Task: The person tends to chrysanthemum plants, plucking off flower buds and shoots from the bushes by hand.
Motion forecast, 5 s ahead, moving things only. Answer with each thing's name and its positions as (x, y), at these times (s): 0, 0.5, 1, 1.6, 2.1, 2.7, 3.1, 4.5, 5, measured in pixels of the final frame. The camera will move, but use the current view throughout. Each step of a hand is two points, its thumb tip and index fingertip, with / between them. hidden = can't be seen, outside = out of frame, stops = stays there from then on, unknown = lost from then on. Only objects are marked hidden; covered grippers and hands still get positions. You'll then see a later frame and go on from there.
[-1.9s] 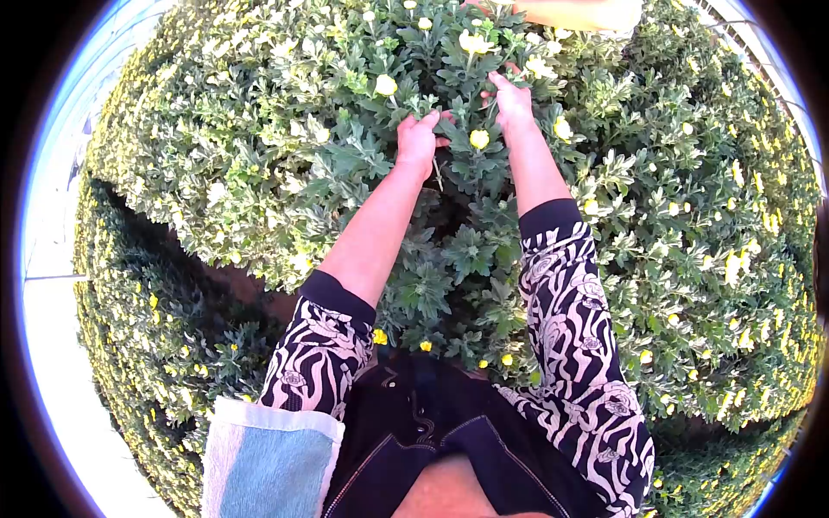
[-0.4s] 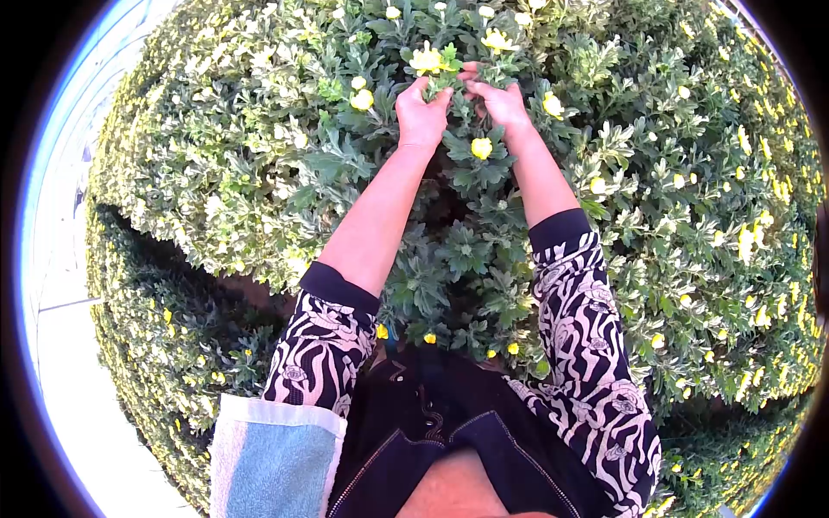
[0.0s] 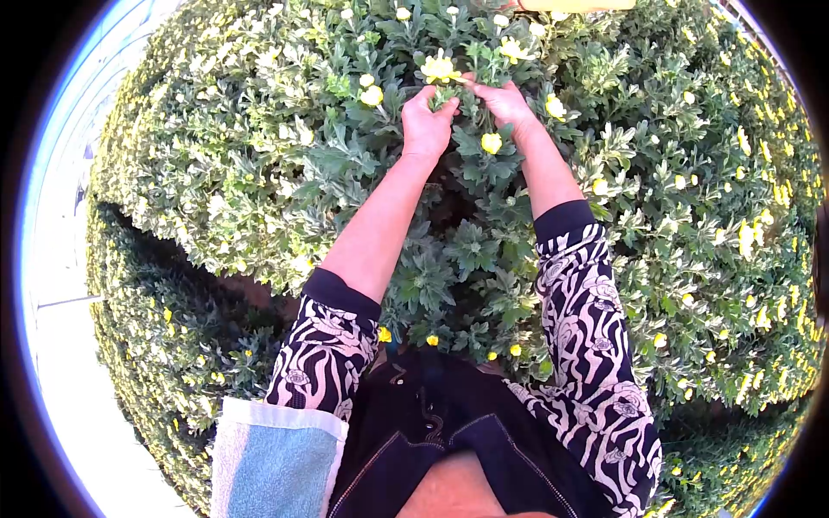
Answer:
bunch of green leafy shoots: (443, 96) (356, 114) (228, 275) hidden hidden hidden hidden hidden hidden
bunch of green leafy shoots: (491, 71) (579, 151) (450, 388) hidden hidden hidden hidden hidden hidden
green sprig with small buds: hidden hidden hidden hidden hidden hidden (337, 242) (380, 290) (447, 429)
left hand: (457, 101)/(455, 95) (381, 100)/(395, 101) (238, 271)/(242, 271) (267, 300)/(277, 294) (329, 264)/(332, 256) (329, 323)/(336, 318) (294, 286)/(303, 282) (265, 136)/(277, 129) (406, 108)/(401, 107)
right hand: (468, 83)/(485, 79) (541, 145)/(534, 143) (443, 393)/(451, 393) (338, 312)/(348, 294) (355, 265)/(360, 242) (395, 248)/(401, 248) (334, 238)/(343, 232) (355, 280)/(363, 279) (437, 411)/(440, 407)

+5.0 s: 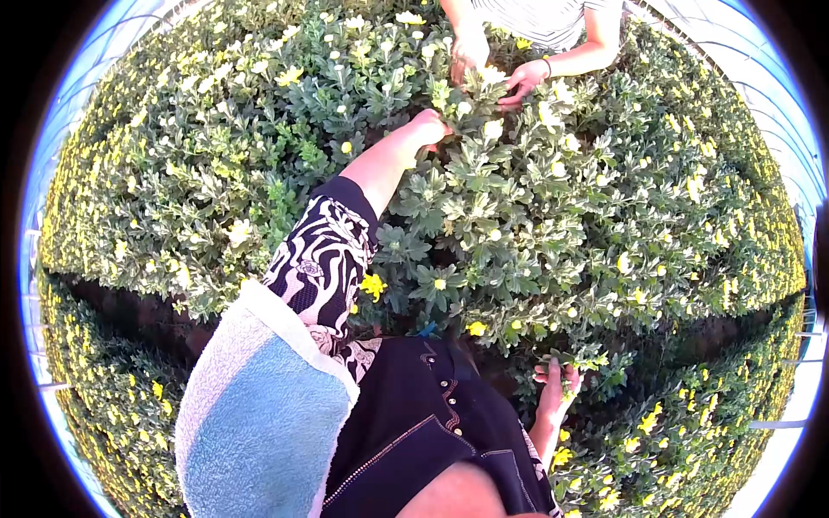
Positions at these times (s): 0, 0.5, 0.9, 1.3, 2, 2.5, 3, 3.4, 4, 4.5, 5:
green sprig with small buds: (570, 370) (549, 383) (531, 385) (518, 391) hidden hidden hidden hidden hidden hidden hidden
left hand: (454, 128)/(443, 128) (421, 170)/(411, 176) (419, 177)/(424, 181) (387, 135)/(397, 143) (279, 379)/(273, 372) (303, 352)/(297, 339) (300, 314)/(303, 303) (267, 291)/(269, 283) (249, 274)/(243, 262) (272, 263)/(266, 251) (294, 268)/(296, 254)
right hand: (556, 360)/(555, 357) (535, 377)/(534, 378) (511, 384)/(509, 384) (496, 396)/(499, 399) (485, 354)/(491, 344) (485, 367)/(485, 364) (343, 310)/(342, 295) (290, 236)/(292, 234) (300, 235)/(304, 228) (289, 273)/(286, 249) (296, 271)/(295, 261)

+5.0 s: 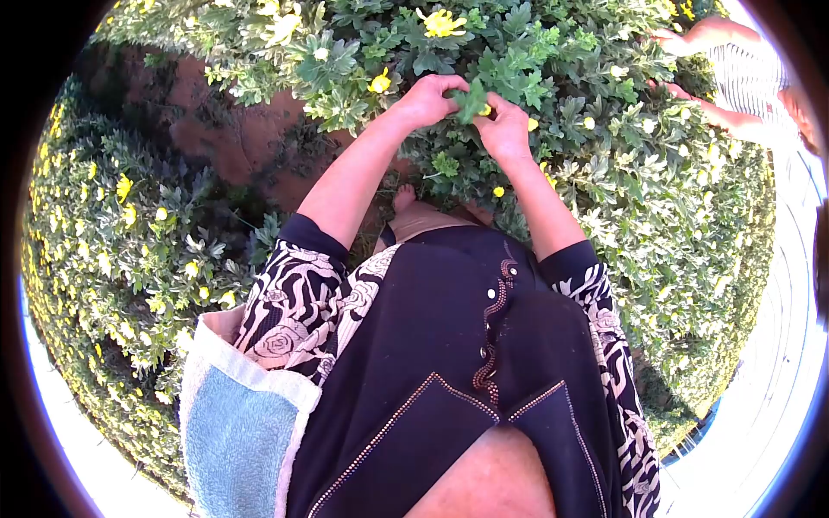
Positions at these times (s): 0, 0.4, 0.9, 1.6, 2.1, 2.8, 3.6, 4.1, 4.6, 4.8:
left hand: (456, 105)/(467, 94) (425, 93)/(421, 84) (459, 125)/(443, 103) (444, 120)/(440, 106) (435, 113)/(434, 109) (370, 218)/(362, 206) (455, 182)/(449, 168) (448, 179)/(444, 173) (453, 181)/(454, 181) (452, 179)/(453, 177)
right hand: (472, 115)/(477, 104) (485, 117)/(488, 113) (474, 108)/(478, 95) (473, 108)/(479, 100) (479, 115)/(482, 99) (488, 222)/(486, 207) (464, 175)/(462, 171) (465, 174)/(464, 160) (484, 182)/(481, 178) (474, 187)/(473, 174)

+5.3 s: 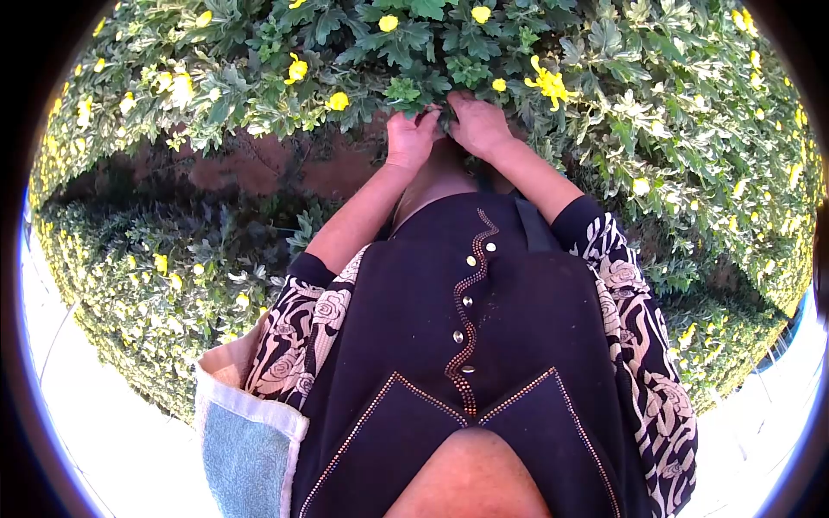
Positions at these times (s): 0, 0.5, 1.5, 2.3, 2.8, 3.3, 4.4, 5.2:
left hand: (438, 114)/(435, 105) (444, 118)/(441, 110) (422, 153)/(419, 154) (516, 71)/(500, 47) (504, 69)/(504, 58) (512, 36)/(505, 31) outside outside
right hand: (455, 124)/(456, 104) (475, 112)/(475, 98) (533, 138)/(533, 129) (507, 65)/(498, 45) (528, 57)/(531, 54) (541, 47)/(529, 33) outside outside

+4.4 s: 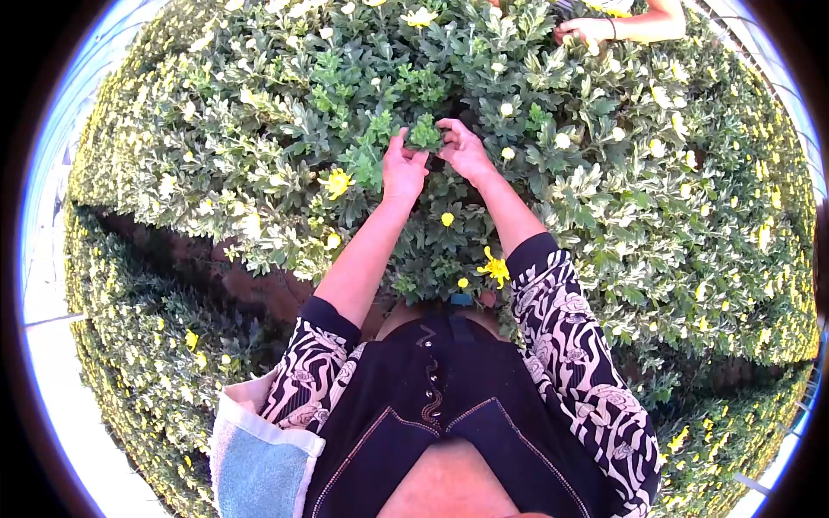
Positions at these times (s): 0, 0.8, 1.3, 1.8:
small green chrysanthemum shoots: hidden (465, 130) (481, 68) (480, 115)
left hand: (424, 152)/(412, 135) (428, 162)/(425, 154) (428, 153)/(427, 154) (435, 103)/(428, 92)
right hand: (438, 151)/(432, 131) (455, 141)/(457, 136) (455, 66)/(466, 58) (448, 105)/(447, 105)

